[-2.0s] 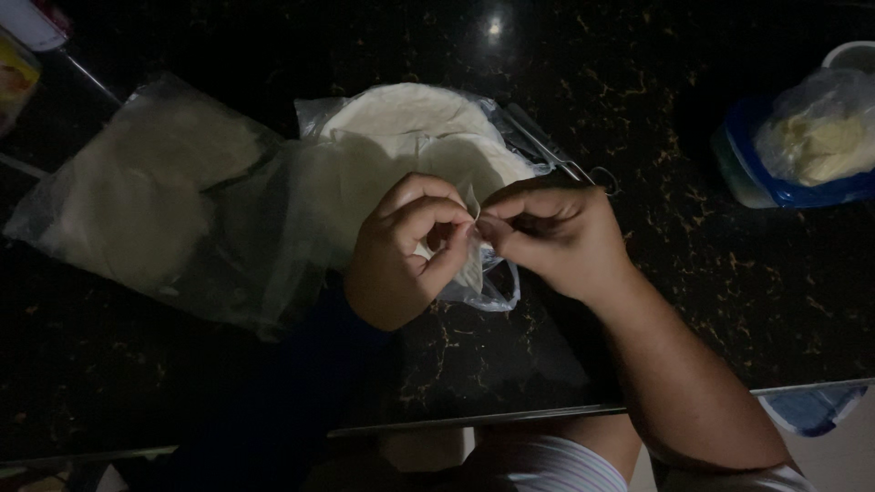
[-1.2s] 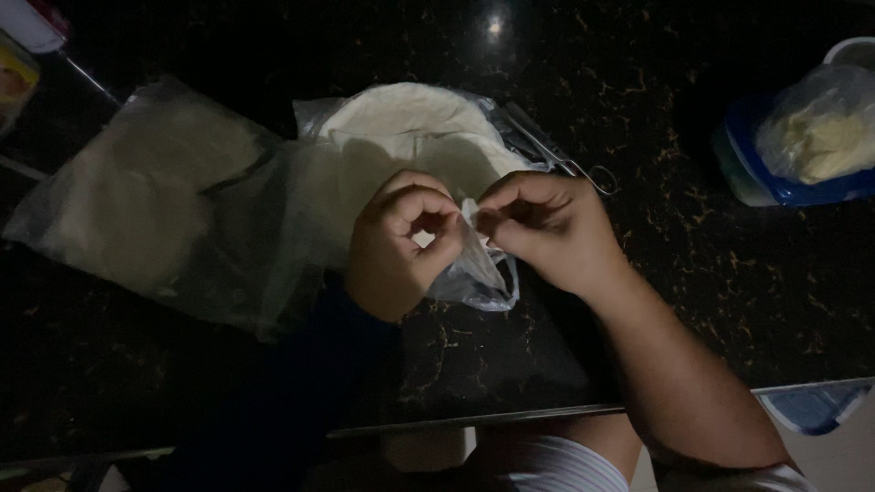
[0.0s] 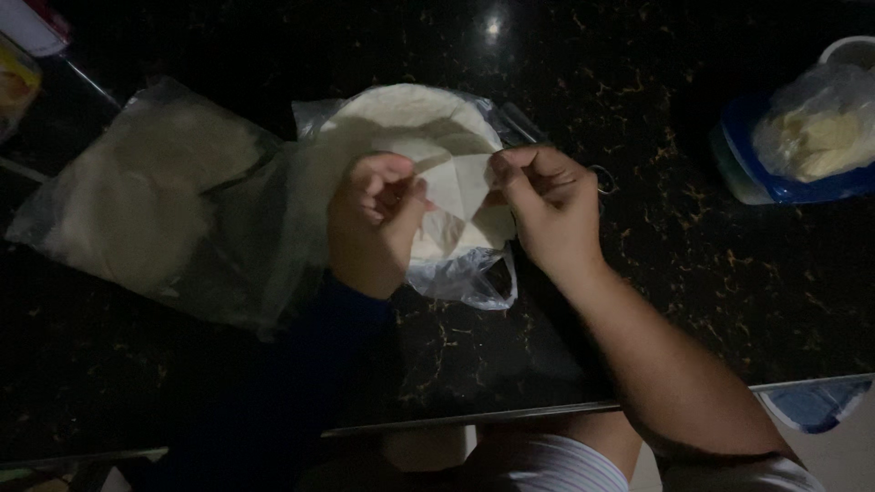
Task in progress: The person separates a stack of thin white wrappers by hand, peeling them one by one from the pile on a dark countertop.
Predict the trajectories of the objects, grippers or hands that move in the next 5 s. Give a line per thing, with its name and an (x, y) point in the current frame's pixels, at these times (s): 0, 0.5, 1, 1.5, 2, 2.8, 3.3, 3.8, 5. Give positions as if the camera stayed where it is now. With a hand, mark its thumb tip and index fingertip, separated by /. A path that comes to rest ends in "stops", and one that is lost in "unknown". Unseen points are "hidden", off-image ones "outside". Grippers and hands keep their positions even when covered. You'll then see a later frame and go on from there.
thin white wrapper wedge: (468, 184) (465, 200) (460, 207) (494, 187) (484, 177) (511, 216) (508, 338) (482, 302) hidden
thin white wrapper wedge: (443, 189) (445, 203) (446, 211) (464, 200) (442, 191) (393, 199) (444, 281) (466, 292) hidden
left hand: (416, 185)/(404, 170) (434, 189)/(432, 189) (434, 188)/(428, 186) (438, 202)/(435, 201) (440, 197)/(446, 198) (383, 194)/(385, 178) (448, 237)/(448, 238) (471, 260)/(473, 261) (350, 151)/(328, 106)
right hand: (503, 166)/(490, 166) (495, 179)/(480, 179) (475, 182)/(469, 177) (515, 147)/(502, 158) (502, 153)/(499, 151) (524, 188)/(516, 173) (491, 300)/(477, 279) (469, 268)/(473, 206) (452, 266)/(445, 192)

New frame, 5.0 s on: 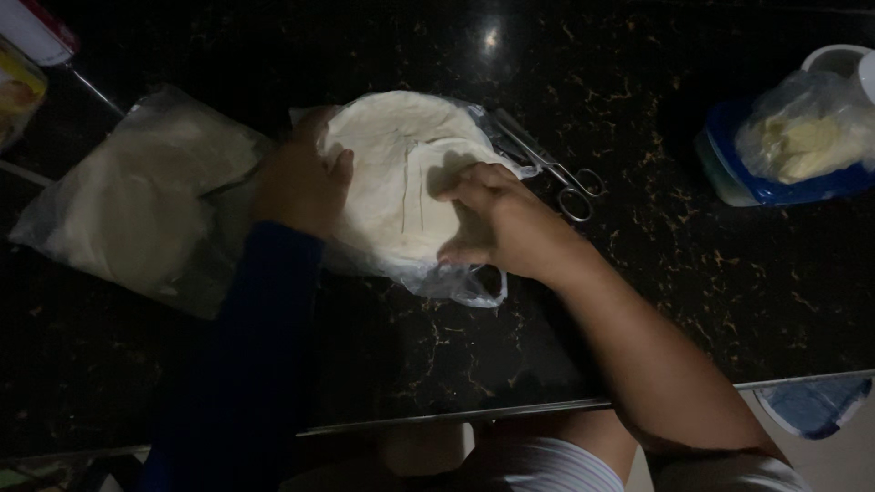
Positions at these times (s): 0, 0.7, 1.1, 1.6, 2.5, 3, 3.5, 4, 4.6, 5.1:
thin white wrapper wedge: hidden (457, 225) (457, 230) (525, 184) (475, 205) (452, 194) (425, 202) (427, 206) (440, 218) (455, 215)
thin white wrapper wedge: hidden (457, 225) (457, 230) (525, 184) (475, 205) (452, 194) (425, 202) (427, 206) (440, 218) (455, 215)
small stack of white wrapper wedges: (451, 219) (459, 235) (456, 240) (439, 239) (437, 260) stops
left hand: (346, 157)/(325, 114) (440, 212)/(440, 198) (431, 208)/(437, 205) (406, 189)/(393, 166) (422, 195)/(427, 178) (436, 203)/(432, 175) (407, 183)/(405, 182) (410, 190)/(409, 190) (441, 219)/(451, 206) (417, 202)/(427, 202)
right hand: (444, 268)/(437, 196) (466, 230)/(459, 220) (453, 232)/(453, 201) (551, 149)/(552, 152) (495, 188)/(496, 186) (471, 209)/(460, 192) (511, 166)/(478, 186) (489, 203)/(477, 190) (457, 229)/(461, 202) (469, 219)/(469, 199)

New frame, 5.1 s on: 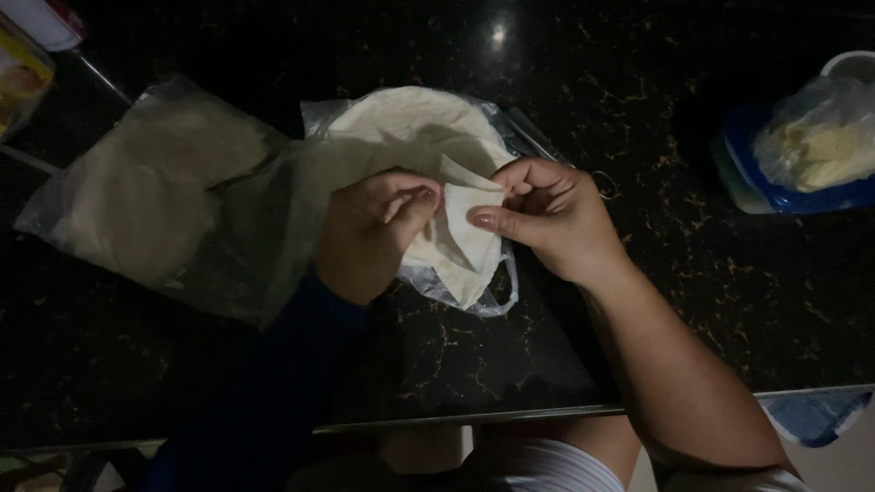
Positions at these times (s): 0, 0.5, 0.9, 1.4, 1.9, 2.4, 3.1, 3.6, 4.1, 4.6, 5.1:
thin white wrapper wedge: (468, 212) (465, 219) (466, 205) (458, 205) (459, 216) (459, 218) (466, 225) (468, 230) (469, 235) (467, 239) (466, 242)
thin white wrapper wedge: (468, 212) (465, 219) (465, 205) (457, 205) (458, 216) (457, 218) (465, 225) (467, 230) (467, 235) (466, 239) (464, 242)
left hand: (430, 198)/(438, 198) (427, 185)/(442, 203) (447, 204)/(455, 195) (452, 206)/(456, 204) (451, 207)/(456, 203) (454, 211)/(451, 204) (459, 218)/(455, 210) stops
right hand: (482, 216)/(483, 196) (479, 224)/(482, 201) (490, 202)/(481, 194) (481, 213)/(473, 203) (478, 216)/(472, 206) (471, 219)/(469, 201) (480, 210)/(475, 208) stops

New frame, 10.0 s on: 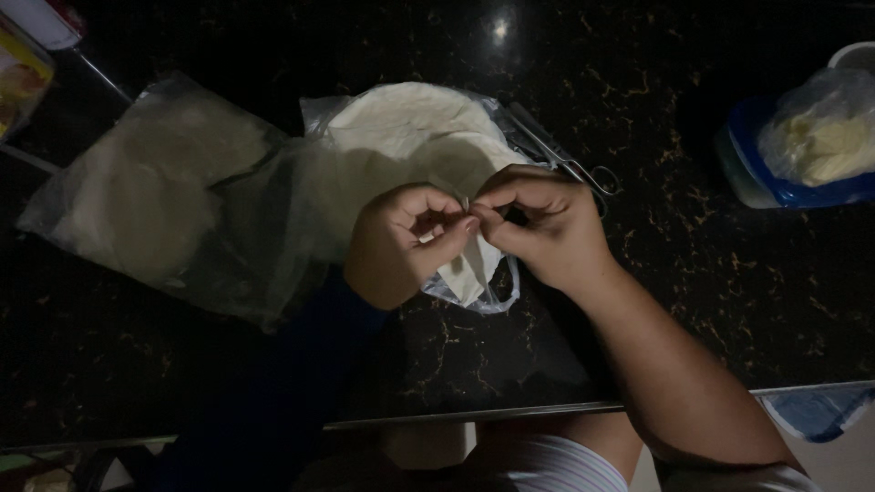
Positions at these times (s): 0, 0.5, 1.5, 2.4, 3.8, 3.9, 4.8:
thin white wrapper wedge: (470, 243) (462, 230) (459, 221) (468, 209) (463, 186) (469, 178) (523, 157)
thin white wrapper wedge: (469, 243) (459, 230) (456, 221) (454, 213) (436, 191) (428, 183) (351, 168)
left hand: (470, 226)/(466, 226) (454, 214)/(459, 213) (459, 226)/(453, 219) (441, 207)/(433, 200) (419, 166)/(416, 172) (406, 165)/(407, 167) (369, 156)/(359, 159)
right hand: (478, 220)/(473, 210) (477, 223)/(469, 216) (469, 220)/(468, 214) (485, 195)/(475, 189) (483, 174)/(476, 168) (500, 165)/(494, 162) (561, 144)/(556, 136)

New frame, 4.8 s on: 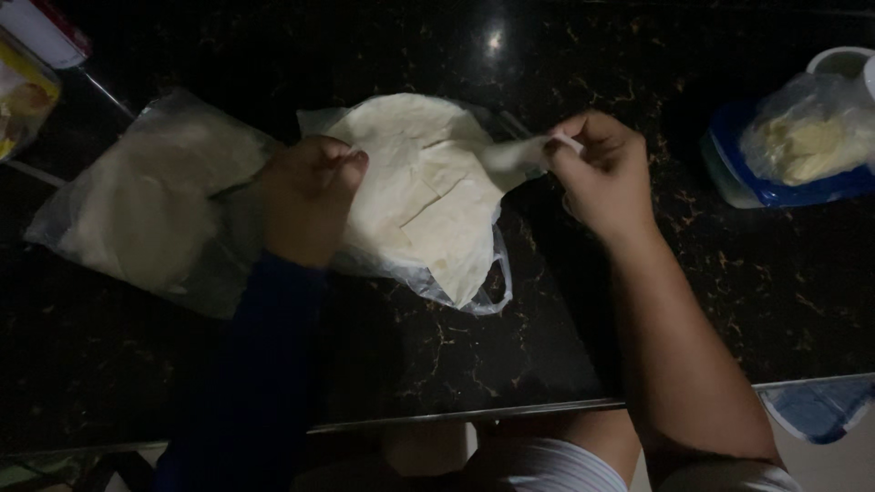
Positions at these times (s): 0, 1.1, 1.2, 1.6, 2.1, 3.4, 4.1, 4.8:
thin white wrapper wedge: (517, 159) (485, 280) (469, 277) hidden hidden hidden hidden hidden
thin white wrapper wedge: (347, 171) (472, 277) (463, 277) hidden hidden hidden hidden hidden
small stack of white wrapper wedges: (451, 239) (451, 239) (451, 239) (451, 239) (462, 246) (469, 224) (466, 230) (459, 243)
left hand: (364, 160)/(355, 162) (463, 246)/(481, 235) (469, 243)/(488, 220) (373, 142)/(360, 104) (357, 134)/(330, 79) (446, 193)/(458, 187) (452, 190)/(461, 196) (454, 192)/(463, 202)
right hand: (554, 145)/(548, 137) (468, 277)/(487, 191) (477, 277)/(483, 168) (499, 192)/(522, 125) (431, 279)/(449, 229) (486, 187)/(479, 182) (480, 200)/(472, 191) (485, 204)/(473, 199)

